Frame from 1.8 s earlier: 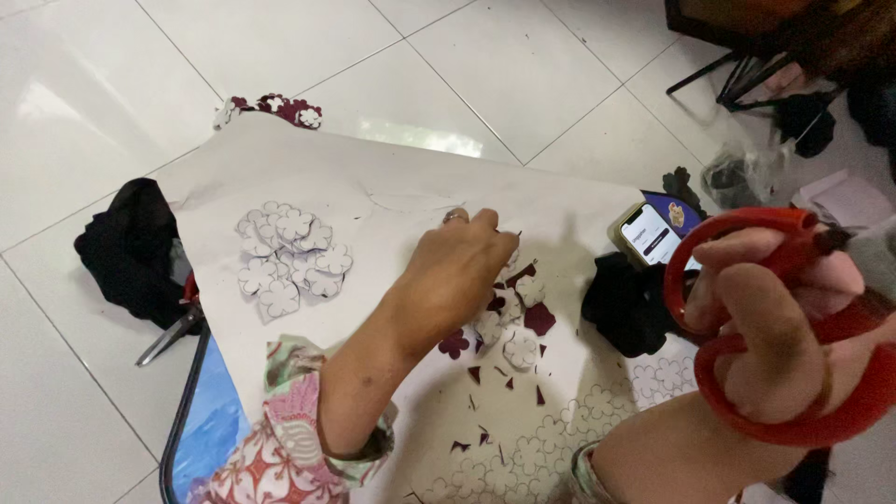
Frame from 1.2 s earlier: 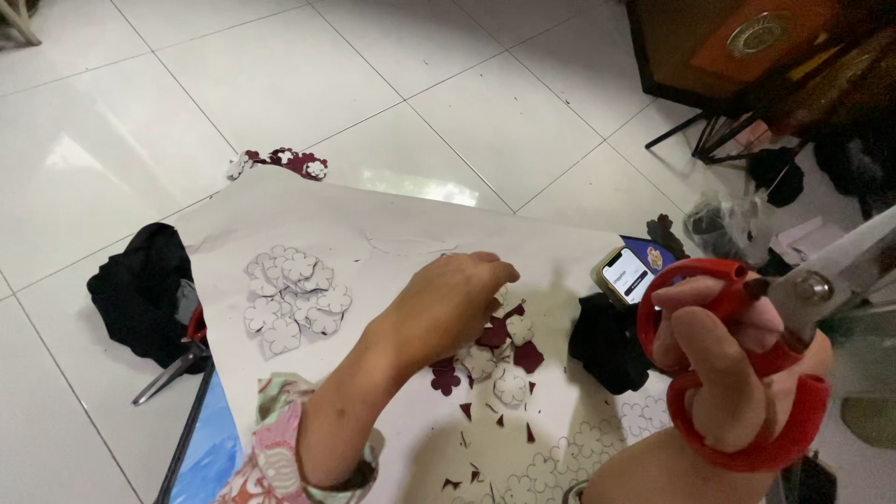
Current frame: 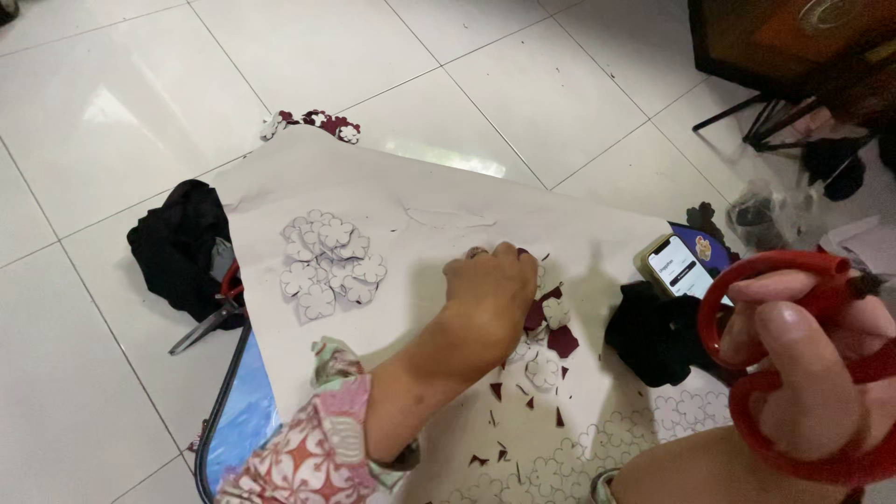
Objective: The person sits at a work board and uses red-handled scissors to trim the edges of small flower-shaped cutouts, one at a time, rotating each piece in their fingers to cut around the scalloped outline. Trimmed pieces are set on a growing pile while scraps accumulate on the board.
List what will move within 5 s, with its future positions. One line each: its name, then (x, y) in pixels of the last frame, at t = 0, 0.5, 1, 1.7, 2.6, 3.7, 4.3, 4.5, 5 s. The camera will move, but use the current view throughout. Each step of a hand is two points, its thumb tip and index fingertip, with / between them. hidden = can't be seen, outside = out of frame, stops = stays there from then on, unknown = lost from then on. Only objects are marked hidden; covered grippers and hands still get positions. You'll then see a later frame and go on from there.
red-handled scissors: (854, 291) (859, 294) (866, 302) (890, 307) (882, 297) (704, 290) (592, 277) stops
white and maroon flower cutout: hidden hidden hidden (507, 226) hidden (613, 276) (543, 183) (555, 189) (564, 176)
left hand: (504, 303)/(509, 283) (515, 274)/(535, 258) (546, 364)/(565, 304) (549, 319)/(558, 305) (479, 240)/(493, 235) (621, 294)/(639, 272) (548, 193)/(533, 182) (554, 199)/(537, 190) (566, 188)/(552, 164)
right hand: (778, 299)/(755, 295) (771, 345)/(751, 325) (792, 312)/(767, 300) (788, 336)/(786, 311) (810, 300)/(782, 293) (620, 302)/(615, 275) (601, 357)/(576, 242) (596, 333)/(582, 249) (610, 370)/(568, 251)

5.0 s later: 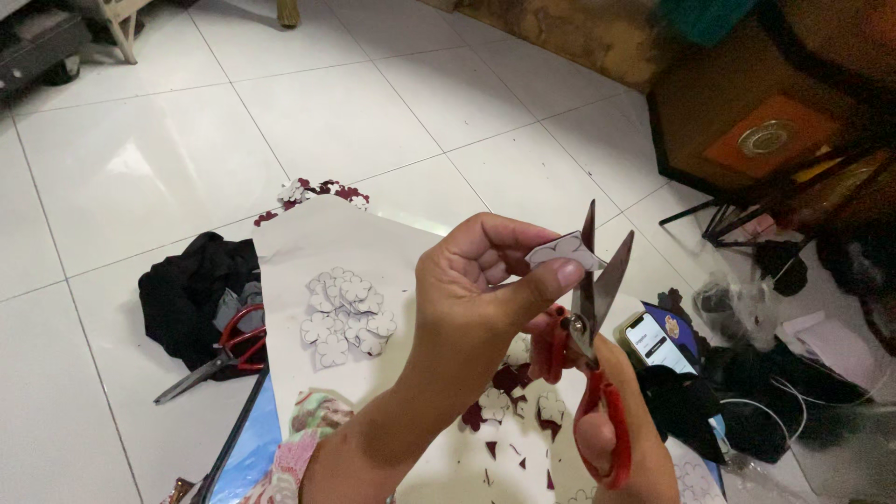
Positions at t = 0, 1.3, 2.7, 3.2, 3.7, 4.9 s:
red-handled scissors: (581, 339) (574, 329) (579, 336) (591, 344) (600, 341) (576, 339)
white and maroon flower cutout: (564, 255) (558, 258) (553, 258) (546, 261) stops
left hand: (567, 264)/(554, 245) (572, 265)/(553, 238) (568, 269)/(549, 222) (565, 278)/(546, 240) (554, 274)/(556, 270) (560, 281)/(541, 293)
right hand: (604, 423)/(562, 320) (640, 424)/(532, 349) (668, 431)/(536, 356) (594, 339)/(563, 371) (622, 373)/(559, 319) (642, 413)/(557, 333)

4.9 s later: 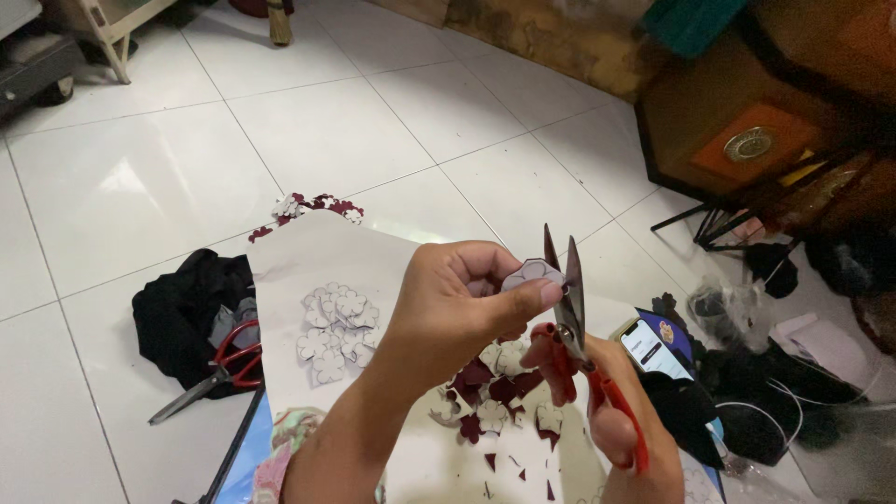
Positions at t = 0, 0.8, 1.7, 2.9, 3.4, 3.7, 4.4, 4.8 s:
red-handled scissors: (571, 347) (571, 355) (569, 357) (565, 353) (570, 357) (577, 361) (579, 358) (601, 344)
white and maroon flower cutout: (533, 276) (531, 282) (528, 280) (520, 277) (514, 279) (519, 279) (520, 275) (516, 268)
left hand: (553, 292)/(534, 304) (551, 297)/(544, 298) (550, 294)/(536, 301) (537, 289)/(517, 299) (537, 292)/(521, 299) (545, 290)/(520, 301) (546, 283)/(525, 297) (544, 275)/(530, 288)
right hand: (638, 421)/(553, 341) (664, 419)/(550, 352) (682, 431)/(532, 355) (647, 424)/(548, 383) (631, 413)/(563, 365) (638, 404)/(567, 359) (601, 360)/(554, 386) (670, 408)/(572, 350)

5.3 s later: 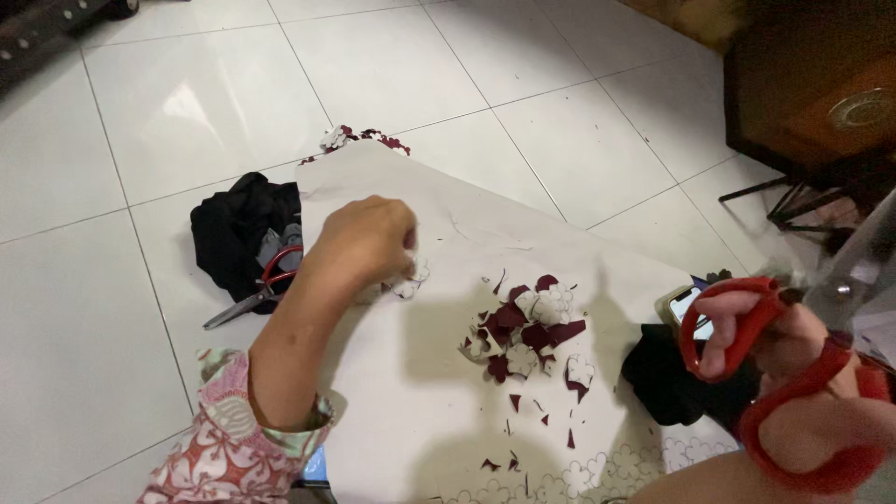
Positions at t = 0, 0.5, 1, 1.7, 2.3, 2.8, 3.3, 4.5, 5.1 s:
red-handled scissors: (819, 315) (845, 328) (864, 409) outside (782, 502) (436, 382) (487, 353) (610, 281) (572, 310)
white and maroon flower cutout: hidden hidden hidden hidden hidden hidden hidden (558, 289) (544, 304)
left hand: (412, 264)/(405, 244) (520, 343)/(547, 323) (536, 395)/(567, 367) (518, 370)/(534, 373) (583, 304)/(606, 283) outside unknown
right hand: (777, 326)/(697, 305) (791, 371)/(725, 332) (852, 435)/(775, 377) outside outside/(691, 489) (328, 456)/(340, 424) (429, 400)/(433, 380) (566, 301)/(572, 291) (552, 322)/(552, 323)

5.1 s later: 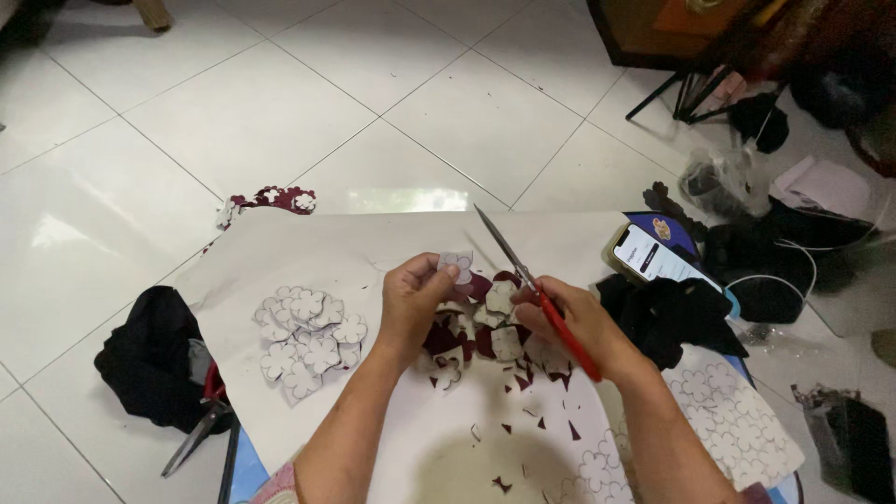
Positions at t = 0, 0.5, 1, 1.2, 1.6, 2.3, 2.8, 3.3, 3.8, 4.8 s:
red-handled scissors: (532, 287) (526, 291) (516, 277) (540, 256) (583, 316) (572, 297) (568, 300) (572, 313) (594, 318) (605, 323)
white and maroon flower cutout: (455, 267) (465, 261) (475, 223) (490, 184) (515, 238) (516, 248) (509, 246) (507, 246) (512, 255) (507, 254)
left hand: (453, 268)/(462, 271) (465, 258)/(473, 263) (480, 217)/(485, 226) (504, 188)/(502, 195) (522, 250)/(527, 248) (530, 261)/(533, 277) (523, 259)/(521, 284) (523, 260)/(516, 277) (530, 270)/(524, 275) (516, 271)/(512, 277)
right hand: (518, 307)/(519, 306) (533, 315)/(511, 322) (545, 319)/(489, 299) (601, 319)/(509, 281) (690, 416)/(548, 305) (614, 345)/(560, 297) (662, 375)/(553, 295) (652, 396)/(540, 298) (675, 380)/(569, 296) (724, 358)/(595, 311)

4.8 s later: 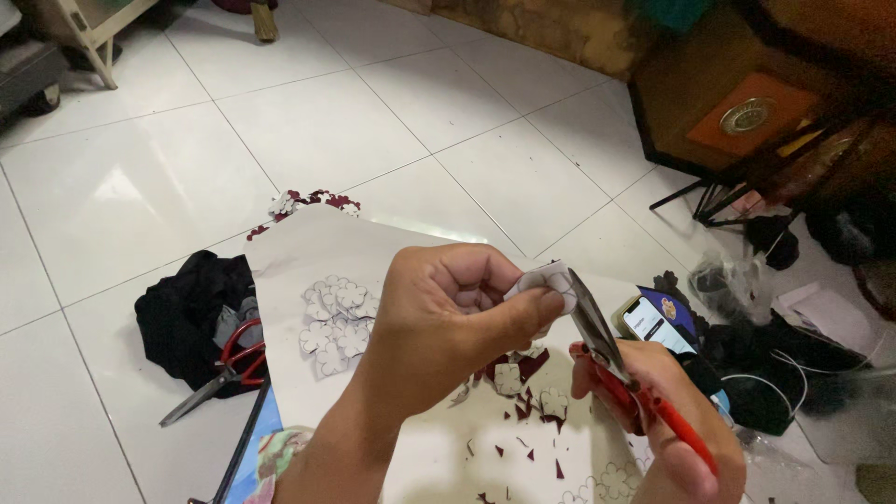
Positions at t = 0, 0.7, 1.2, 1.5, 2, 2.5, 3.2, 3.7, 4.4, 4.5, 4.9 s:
red-handled scissors: (609, 367) (594, 358) (587, 349) (583, 347) (585, 344) (584, 342) (596, 335) (587, 339) (587, 346) (588, 347) (599, 355)
white and maroon flower cutout: (543, 286) (543, 277) (537, 266) (536, 262) (536, 262) (535, 257) (532, 267) (535, 273) (533, 277) stops
left hand: (549, 300)/(541, 306) (553, 289)/(543, 301) (550, 275)/(543, 277) (547, 271)/(542, 273) (549, 272)/(542, 275) (547, 266)/(542, 268) (550, 277)/(547, 262) (553, 284)/(548, 284) (554, 287)/(547, 286) stops
right hand: (707, 406)/(599, 360) (669, 413)/(577, 347) (671, 418)/(578, 351) (662, 410)/(564, 338) (680, 420)/(556, 334) (694, 432)/(561, 342) (628, 342)/(564, 337) (645, 414)/(566, 311) (665, 406)/(576, 340) (662, 400)/(585, 349) (682, 385)/(576, 337)

